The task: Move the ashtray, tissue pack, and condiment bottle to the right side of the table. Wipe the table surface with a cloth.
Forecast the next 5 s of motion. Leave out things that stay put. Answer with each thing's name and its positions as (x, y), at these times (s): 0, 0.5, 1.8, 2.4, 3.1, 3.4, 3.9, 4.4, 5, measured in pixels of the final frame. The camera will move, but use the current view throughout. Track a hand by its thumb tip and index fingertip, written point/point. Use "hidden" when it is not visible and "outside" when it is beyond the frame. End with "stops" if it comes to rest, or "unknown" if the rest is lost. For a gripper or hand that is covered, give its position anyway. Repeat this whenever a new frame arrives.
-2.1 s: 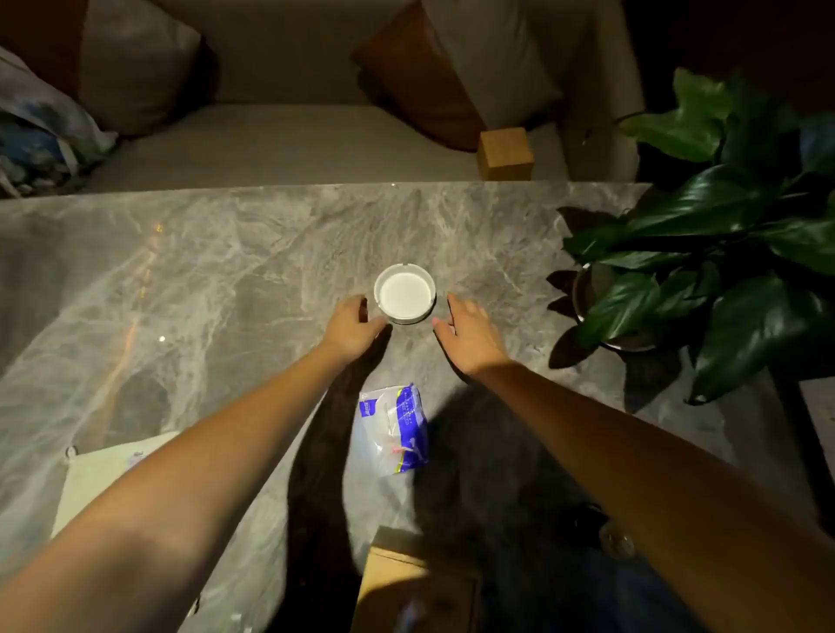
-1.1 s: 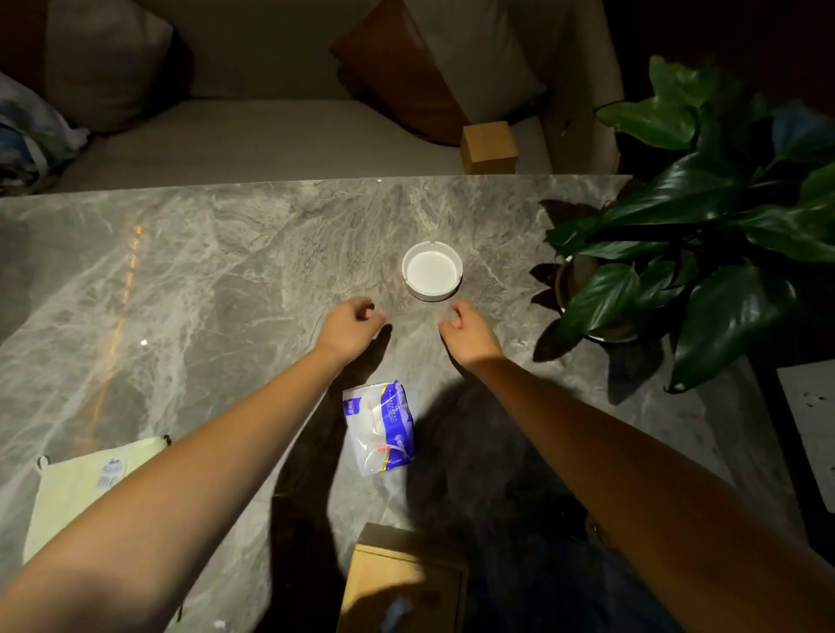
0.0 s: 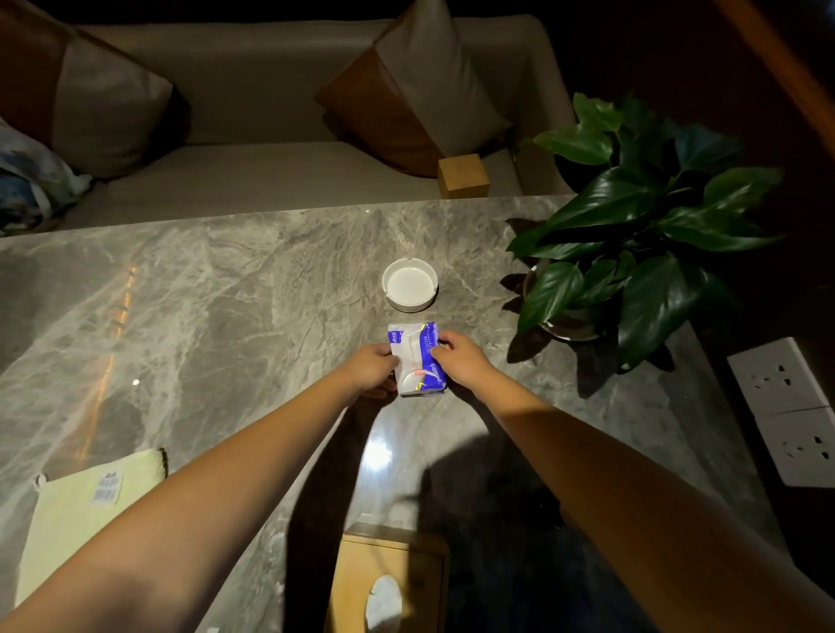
dark condiment bottle with gold cap: (565, 511) (565, 511) (573, 443) stops
pale yellow cloth: (83, 519) (83, 519) (83, 519) (83, 519) (83, 519) (83, 519) (142, 540) (161, 537) (262, 415)
left hand: (395, 358)/(408, 356) (429, 418)/(408, 412) (582, 441)/(565, 457) (466, 422)/(446, 401) (268, 486)/(234, 450) (152, 510)/(133, 477) (1, 504)/(1, 466) (30, 494)/(46, 453) (159, 386)/(168, 354)
right hand: (434, 350)/(430, 340) (543, 379)/(538, 389) (588, 440)/(578, 437) (576, 392)/(577, 371) (350, 460)/(360, 409) (269, 468)/(279, 417) (110, 522)/(143, 469) (64, 547)/(121, 495) (198, 402)/(238, 362)

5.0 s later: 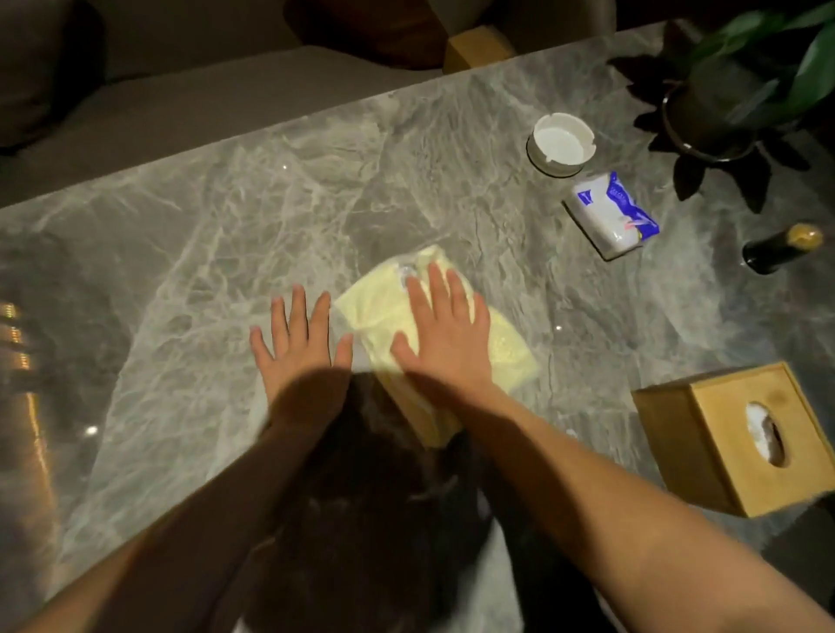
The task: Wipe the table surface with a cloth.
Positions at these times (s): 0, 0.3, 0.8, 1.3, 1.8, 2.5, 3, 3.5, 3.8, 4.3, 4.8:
pale yellow cloth: (437, 342) (449, 195) (392, 160) (439, 384) (483, 359) (471, 208) (540, 587) (454, 364) (356, 161) (367, 209) (509, 542)
left hand: (341, 334)/(321, 299) (346, 335)/(322, 300) (346, 333)/(314, 295) (348, 347)/(324, 301) (403, 304)/(388, 269) (405, 313)/(382, 269) (435, 409)/(443, 361) (315, 310)/(297, 278) (312, 309)/(289, 269) (298, 300)/(279, 266) (296, 453)/(295, 394)
right hand: (398, 336)/(414, 281) (413, 182)/(436, 143) (345, 162)/(342, 118) (395, 404)/(398, 343) (439, 341)/(448, 288) (448, 216)/(451, 178) (507, 597)/(523, 533) (380, 363)/(393, 309) (291, 162)/(302, 121) (322, 248)/(315, 204) outside/(454, 579)

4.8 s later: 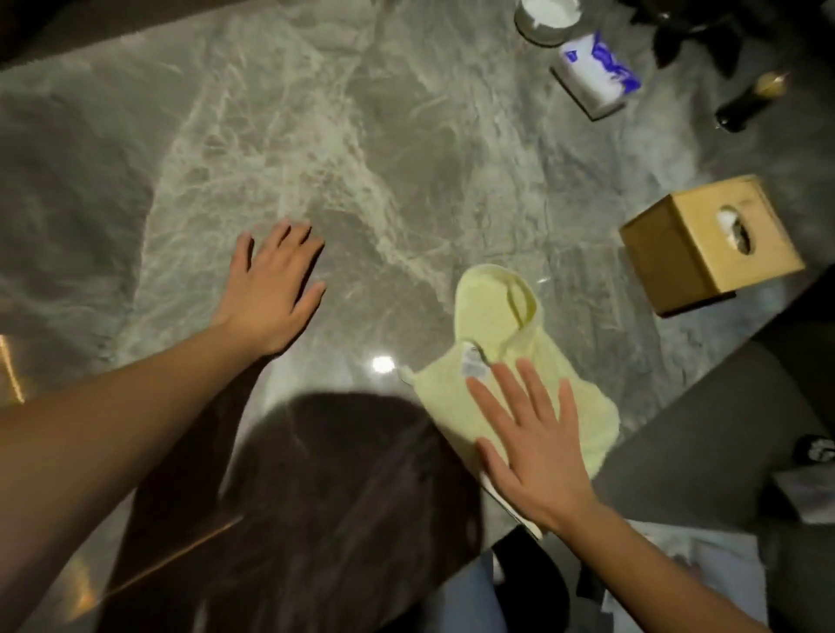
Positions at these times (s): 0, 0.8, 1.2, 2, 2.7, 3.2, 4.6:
pale yellow cloth: (514, 394) (255, 56) (246, 92) (373, 500) (182, 77) (159, 246) (39, 101)
left hand: (322, 280)/(315, 236) (189, 262)/(162, 215) (189, 270)/(167, 225) (65, 305)/(28, 263) (51, 313)/(20, 271) (53, 315)/(23, 275) outside
right hand: (479, 439)/(472, 383) (199, 58)/(204, 14) (201, 113)/(195, 69) (324, 535)/(314, 465) (125, 83)/(135, 42) (125, 293)/(106, 242) outside

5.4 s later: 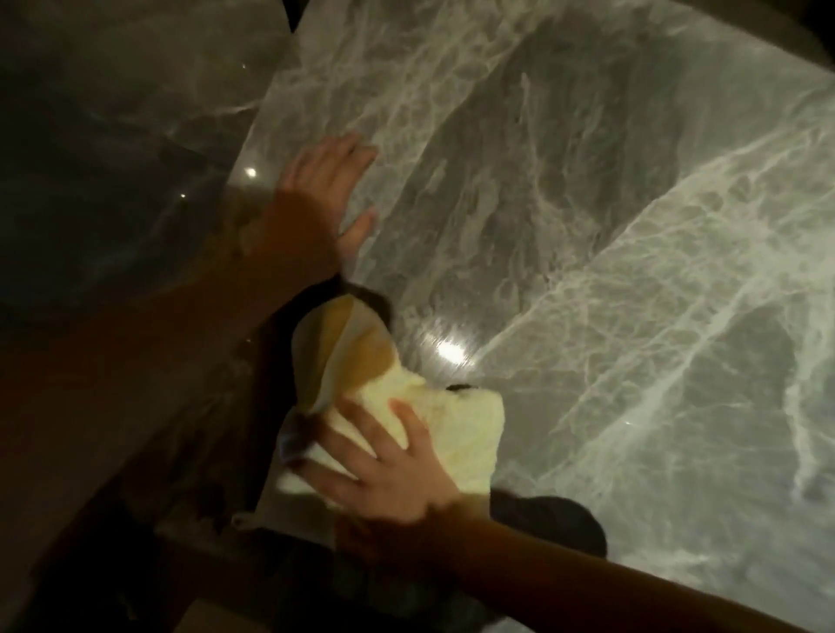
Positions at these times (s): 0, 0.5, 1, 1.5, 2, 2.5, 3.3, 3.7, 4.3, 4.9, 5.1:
pale yellow cloth: (378, 431) (452, 236) outside (445, 111) (466, 364) (454, 39) (442, 170) (485, 483) (339, 184) (313, 210) (355, 361)
left hand: (376, 210)/(374, 150) (333, 203)/(331, 177) (353, 232)/(345, 183) (351, 229)/(332, 188) (353, 229)/(338, 178) (350, 234)/(339, 182) (322, 211)/(305, 174) (278, 352)/(237, 306) (256, 359)/(205, 333) (262, 373)/(216, 340) (248, 443)/(205, 402)
right hand: (334, 496)/(315, 454) (397, 265)/(381, 210) outside (390, 151)/(382, 94) (420, 399)/(415, 336) (394, 22)/outside (389, 188)/(376, 127) (458, 533)/(421, 471) (276, 192)/(260, 142) (254, 250)/(233, 190) (318, 421)/(273, 365)

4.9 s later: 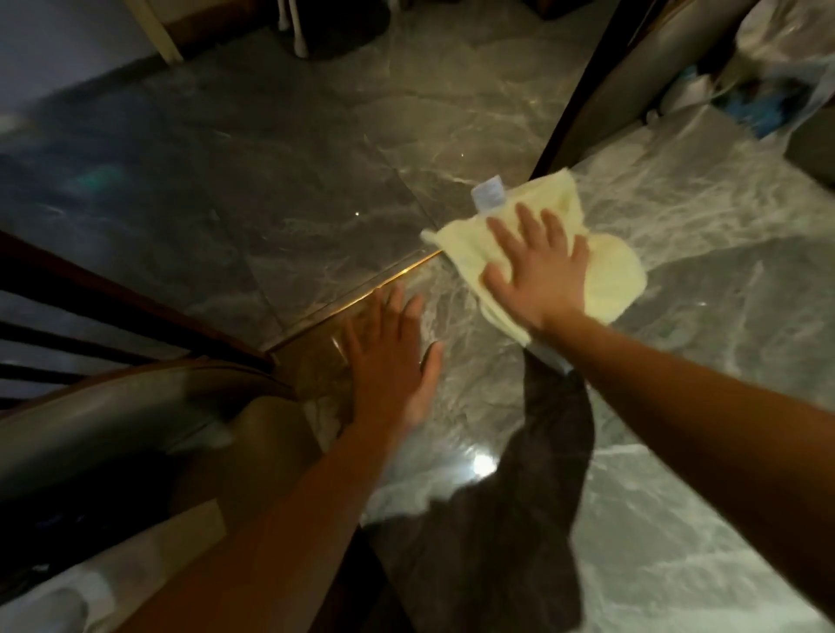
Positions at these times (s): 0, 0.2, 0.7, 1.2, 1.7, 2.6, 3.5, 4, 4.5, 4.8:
pale yellow cloth: (543, 264) (512, 383) outside (454, 420) (418, 322) outside (585, 359) (555, 495) outside outside
left hand: (435, 348)/(416, 307) (397, 389)/(382, 343) (378, 416)/(360, 370) (367, 409)/(347, 365) (397, 414)/(354, 370) (513, 418)/(514, 366) (469, 389)/(466, 340) (512, 389)/(509, 347) (740, 613)/(767, 566) outside
right hand: (488, 265)/(494, 223) (458, 408)/(449, 347) outside (370, 435)/(387, 373) (351, 310)/(366, 265) outside (531, 340)/(554, 305) (504, 505)/(513, 453) outside outside

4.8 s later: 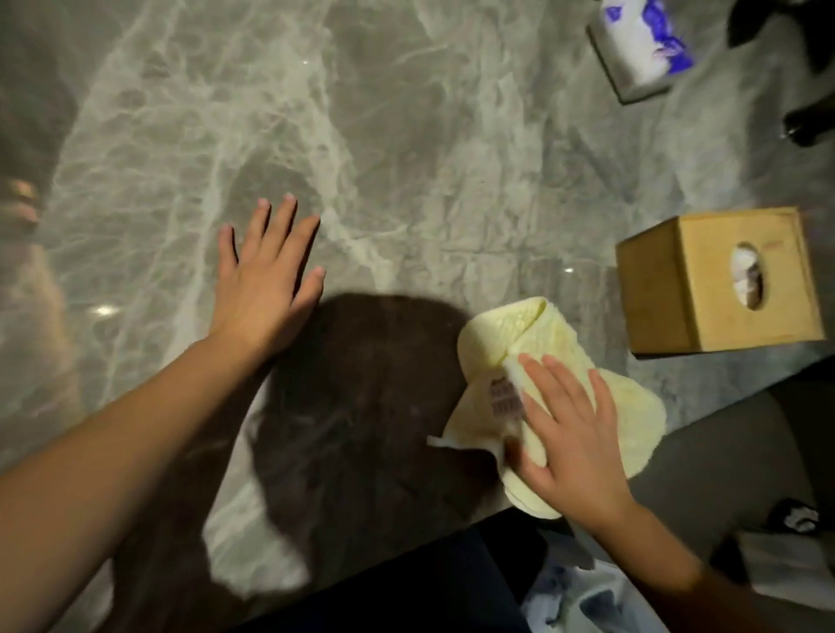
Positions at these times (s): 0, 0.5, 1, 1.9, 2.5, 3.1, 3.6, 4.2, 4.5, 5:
pale yellow cloth: (548, 405) (509, 284) outside (379, 409) (285, 127) (287, 5) (144, 378) (43, 344) outside outside
left hand: (319, 269)/(311, 216) (346, 180)/(329, 133) (353, 176)/(333, 127) (309, 269)/(316, 230) (25, 279)/(11, 224) (17, 275)/(6, 223) (24, 282)/(8, 227) outside outside outside
right hand: (509, 440)/(509, 382) (451, 276)/(470, 233) outside (331, 447)/(338, 387) (235, 133)/(248, 92) (234, 15)/outside (81, 452)/(89, 379) outside outside outside

